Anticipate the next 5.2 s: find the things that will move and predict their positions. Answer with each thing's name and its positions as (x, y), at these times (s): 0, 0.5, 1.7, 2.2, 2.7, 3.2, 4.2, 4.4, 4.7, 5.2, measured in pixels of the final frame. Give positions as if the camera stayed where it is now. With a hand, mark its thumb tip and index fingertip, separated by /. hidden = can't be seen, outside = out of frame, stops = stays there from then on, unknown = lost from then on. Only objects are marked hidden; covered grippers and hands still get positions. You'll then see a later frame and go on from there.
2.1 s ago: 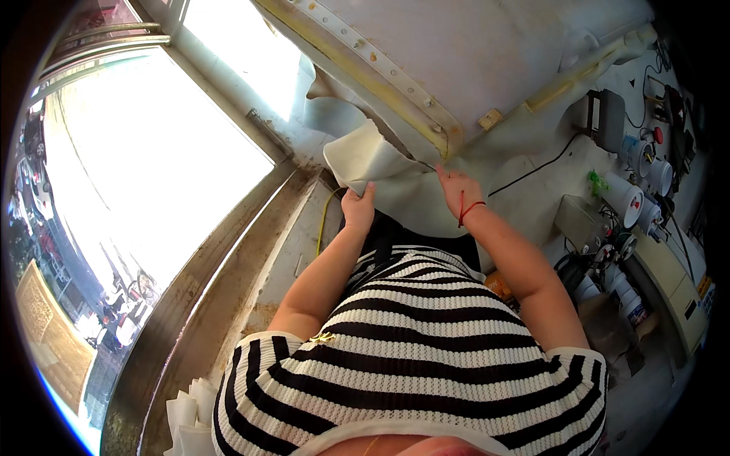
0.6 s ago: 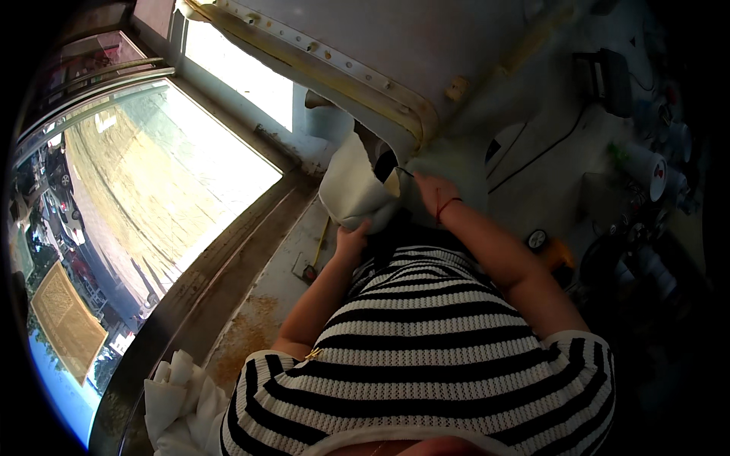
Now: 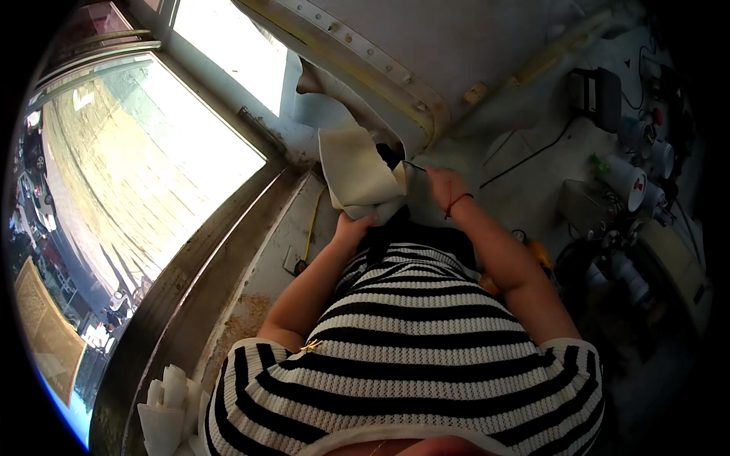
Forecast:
grey upholstery fabric strip: (363, 177) (366, 178) (420, 187) (408, 194) (413, 196) (434, 197) (413, 195) (414, 196) (413, 196) (407, 198)
slim utility knife: (419, 168) (489, 199) (441, 199) (457, 211) (459, 218) (486, 212) (420, 170) (419, 169) (417, 170) (412, 169)
left hand: (372, 215)/(368, 208) (368, 207)/(364, 196) (366, 215)/(368, 217) (351, 218)/(352, 223) (388, 198)/(386, 198) (400, 211)/(397, 211) (416, 218)/(412, 214) stops
right hand: (432, 178)/(430, 170) (470, 200)/(485, 208) (434, 203)/(428, 205) (444, 216)/(441, 217) (446, 225)/(445, 228) (473, 219)/(475, 225) (441, 188)/(428, 171) (439, 185)/(426, 168) (437, 187)/(425, 169) (427, 186)/(420, 167)

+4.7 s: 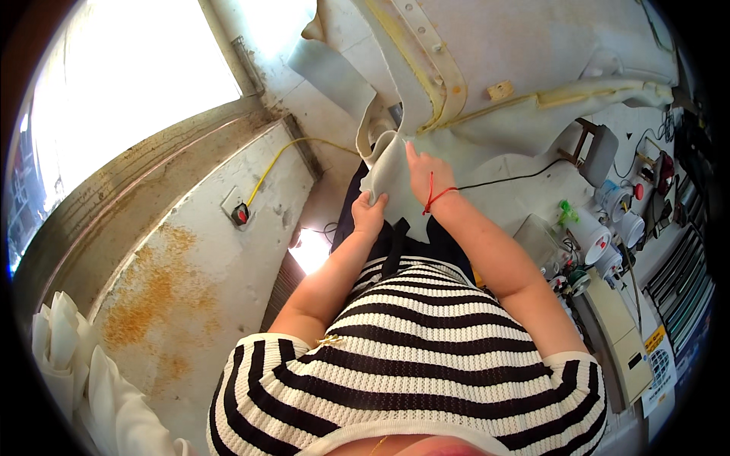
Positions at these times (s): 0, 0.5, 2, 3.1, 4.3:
slim utility knife: (405, 141) (399, 139) (425, 152) (412, 147) (409, 146)
left hand: (385, 195)/(384, 192) (383, 195)/(382, 191) (388, 197)/(382, 185) (389, 178)/(381, 171) (384, 175)/(377, 168)
right hand: (420, 166)/(413, 143) (409, 162)/(407, 141) (442, 172)/(432, 151) (437, 166)/(421, 147) (424, 155)/(420, 151)

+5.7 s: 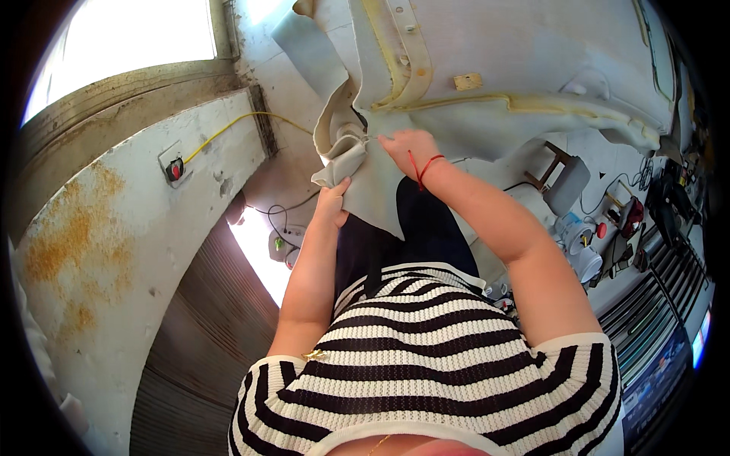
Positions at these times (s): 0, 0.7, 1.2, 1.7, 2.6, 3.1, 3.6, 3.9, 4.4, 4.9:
grey upholstery fabric strip: (356, 171) (355, 175) (354, 171) (352, 174) (358, 176) (360, 179) (360, 186) (356, 189) (363, 195) (386, 191)
slim utility knife: (375, 138) (380, 137) (376, 137) (373, 139) (390, 130) (405, 127) (420, 128) (432, 127) (446, 126) (473, 124)
left hand: (349, 178)/(348, 170) (355, 188)/(355, 179) (355, 189)/(355, 181) (350, 187)/(349, 178) (354, 191)/(353, 183) (350, 197)/(349, 188) (347, 212)/(346, 198) (340, 216)/(339, 203) (337, 225)/(335, 210) (328, 241)/(322, 229)
right hand: (396, 147)/(380, 135) (405, 146)/(386, 136) (399, 143)/(385, 135) (398, 143)/(384, 136) (407, 137)/(404, 132) (418, 133)/(418, 128) (436, 134)/(427, 124) (447, 135)/(444, 129) (464, 132)/(458, 124) (493, 129)/(484, 121)

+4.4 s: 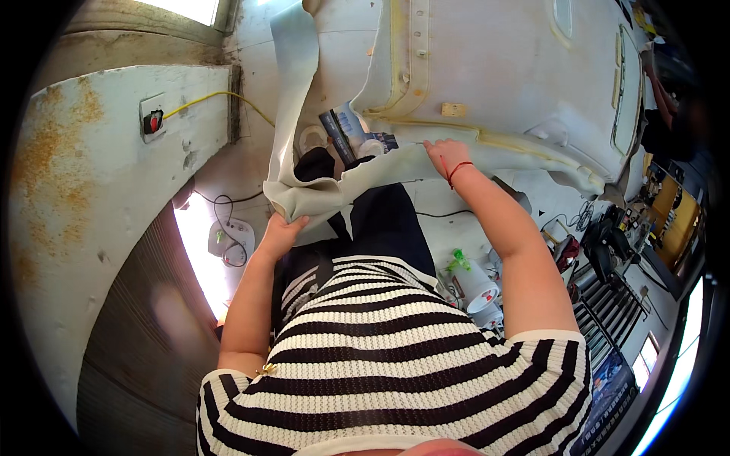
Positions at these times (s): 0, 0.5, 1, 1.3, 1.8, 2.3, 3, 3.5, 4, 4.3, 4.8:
grey upholstery fabric strip: (336, 192) (355, 193) (405, 193) (429, 166) (439, 177) (446, 180) (446, 187) (446, 188) (446, 189) (447, 189) (451, 178)
slim utility knife: (422, 144) (445, 146) (465, 150) (465, 150) (469, 152) (474, 150) (473, 150) (472, 152) (470, 150) (479, 152) (484, 151)
left hand: (306, 217)/(305, 203) (293, 233)/(287, 220) (332, 215)/(308, 198) (430, 182)/(416, 174) (424, 197)/(412, 194) (431, 209)/(421, 210) (441, 220)/(430, 224) (441, 219)/(430, 224) (437, 220)/(427, 224) (424, 221)/(415, 224) (409, 199)/(401, 199)
right hand: (437, 151)/(433, 144) (462, 154)/(455, 145) (477, 159)/(471, 151) (477, 159)/(470, 149) (484, 162)/(478, 153) (483, 156)/(480, 153) (483, 154)/(479, 152) (485, 155)/(477, 149) (481, 155)/(476, 150) (489, 155)/(486, 153) (495, 153)/(495, 153)

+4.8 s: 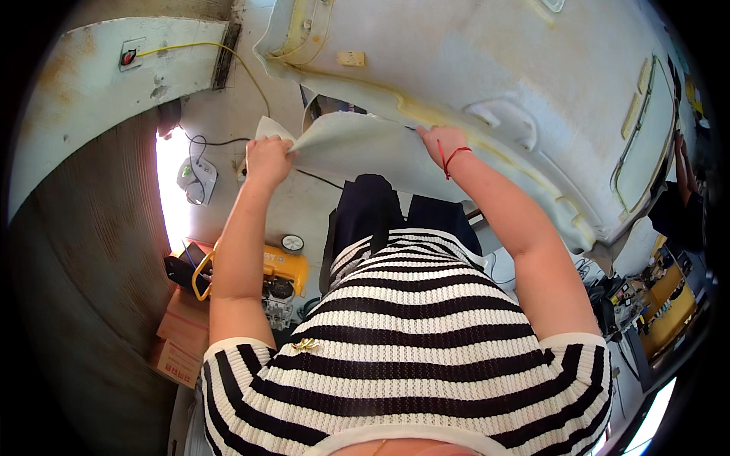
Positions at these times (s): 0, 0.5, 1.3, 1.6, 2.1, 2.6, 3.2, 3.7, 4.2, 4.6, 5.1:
grey upholstery fabric strip: (354, 146) (366, 156) (394, 163) (412, 151) (442, 176) (448, 192) (457, 202) (461, 205) (488, 201) (481, 195) (491, 203)
slim utility knife: (414, 130) (437, 141) (488, 171) (482, 163) (478, 163) (490, 175) (509, 177) (523, 187) (516, 184) (515, 184) (526, 187)
left hand: (293, 154)/(287, 152) (290, 175)/(284, 176) (271, 180)/(260, 175) (394, 171)/(416, 152) (429, 189)/(424, 184) (430, 209)/(427, 209) (439, 218)/(436, 222) (443, 217)/(437, 217) (452, 213)/(455, 197) (482, 207)/(472, 196) (482, 209)/(474, 203)
right hand: (425, 133)/(432, 137) (452, 146)/(442, 137) (504, 183)/(494, 171) (494, 169)/(491, 165) (489, 176)/(486, 173) (500, 183)/(497, 183) (524, 185)/(514, 176) (536, 197)/(527, 185) (526, 195)/(523, 188) (522, 197)/(519, 190) (536, 197)/(530, 188)

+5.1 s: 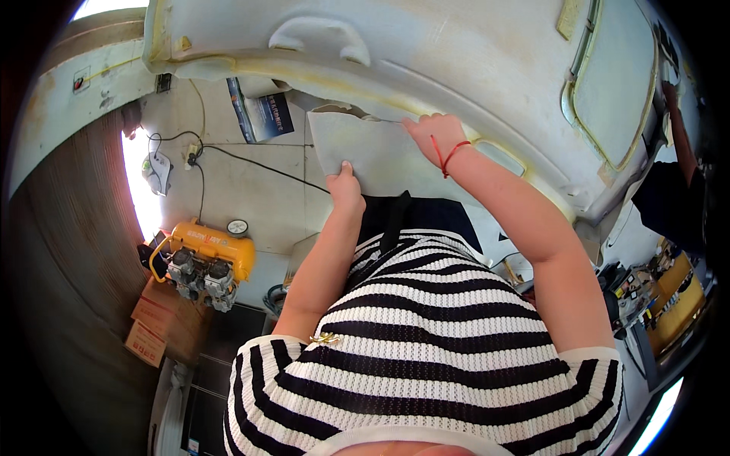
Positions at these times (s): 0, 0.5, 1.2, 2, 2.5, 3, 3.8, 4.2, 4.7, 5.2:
grey upholstery fabric strip: (365, 154) (374, 159) (389, 181) (407, 188) (421, 161) (435, 179) (440, 186) stops
slim utility knife: (400, 122) (426, 134) (462, 155) (460, 157) (464, 159) (467, 162) (470, 166) (483, 167) (477, 164) (491, 160)
left hand: (347, 162)/(343, 157) (356, 170)/(354, 161) (356, 194)/(351, 181) (347, 199)/(345, 180) (406, 177)/(403, 165) (435, 206)/(434, 191) (439, 206)/(438, 185) (437, 219)/(437, 198) (439, 225)/(442, 204) (435, 227)/(438, 205)
right hand: (417, 133)/(411, 123) (451, 143)/(437, 132) (485, 170)/(469, 154) (477, 165)/(468, 157) (479, 168)/(474, 162) (489, 172)/(478, 162) (491, 175)/(480, 164) (502, 172)/(496, 167) (497, 162)/(497, 163) (509, 160)/(507, 161)

